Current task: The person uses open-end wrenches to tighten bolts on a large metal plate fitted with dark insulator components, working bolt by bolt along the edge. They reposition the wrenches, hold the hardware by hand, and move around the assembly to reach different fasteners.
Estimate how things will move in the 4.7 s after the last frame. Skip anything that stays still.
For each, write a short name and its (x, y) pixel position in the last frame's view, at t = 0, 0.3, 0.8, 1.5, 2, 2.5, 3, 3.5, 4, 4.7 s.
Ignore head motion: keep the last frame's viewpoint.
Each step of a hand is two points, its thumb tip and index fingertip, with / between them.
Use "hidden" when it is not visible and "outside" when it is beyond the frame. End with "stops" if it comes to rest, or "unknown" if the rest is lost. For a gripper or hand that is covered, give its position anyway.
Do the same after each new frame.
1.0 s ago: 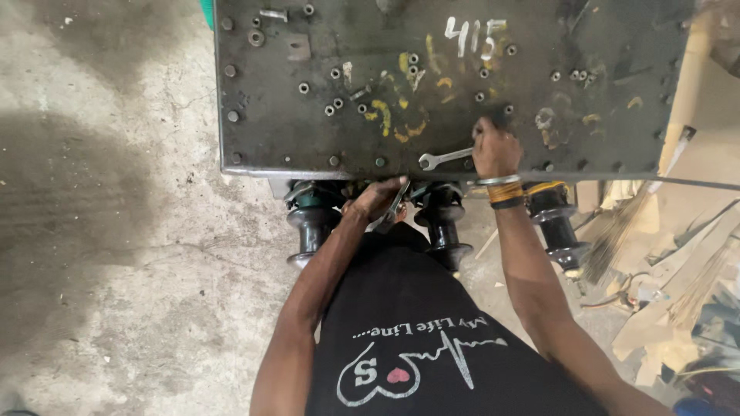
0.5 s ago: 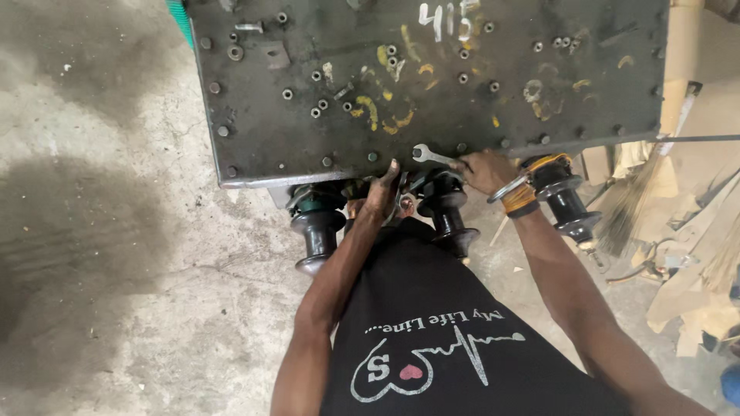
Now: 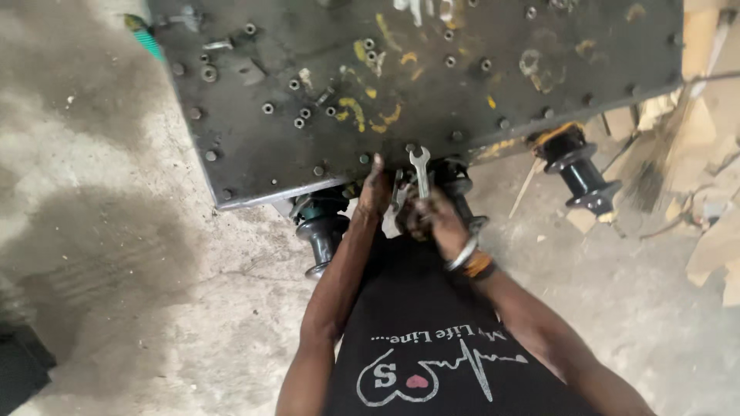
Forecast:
silver open-end wrench: (423, 180) (439, 152) (410, 181) (430, 135) (401, 177) (431, 139) (435, 146) (423, 174) (442, 173) (411, 176)
slim steel wrench: (397, 188) (394, 188) (390, 190) (387, 189) (387, 188) (387, 187) (392, 190) (414, 192) stops
left hand: (379, 155)/(402, 149) (374, 149)/(398, 143) (367, 146)/(401, 140) (370, 152)/(391, 148) (387, 166)/(397, 162) (391, 159)/(395, 154) (396, 160)/(396, 147) (412, 165)/(417, 159) (408, 162)/(413, 160) (405, 166)/(411, 165)
right hand: (418, 192)/(412, 190) (444, 154)/(446, 162) (405, 193)/(402, 200) (423, 133)/(439, 128) (392, 180)/(385, 196) (430, 136)/(434, 123) (435, 148)/(458, 125) (428, 193)/(426, 201) (457, 183)/(456, 198) (415, 200)/(406, 210)

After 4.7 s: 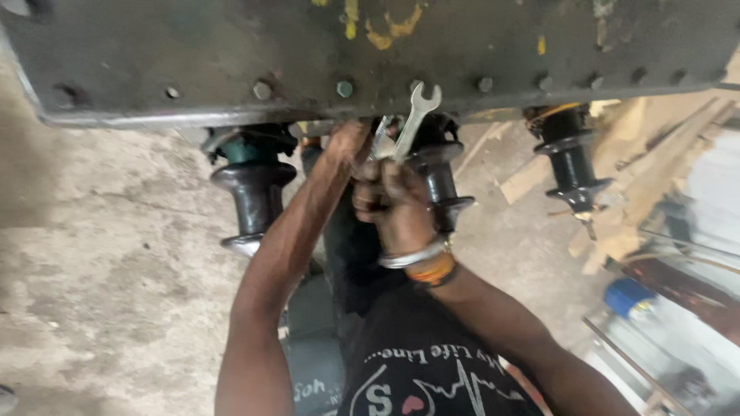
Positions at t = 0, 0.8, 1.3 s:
silver open-end wrench: (408, 132) (386, 138) (493, 42)
left hand: (377, 107)/(383, 106) (371, 107)/(385, 122) (359, 132)/(370, 115)
right hand: (394, 163)/(379, 172) (388, 159)/(369, 182) (549, 169)/(551, 145)

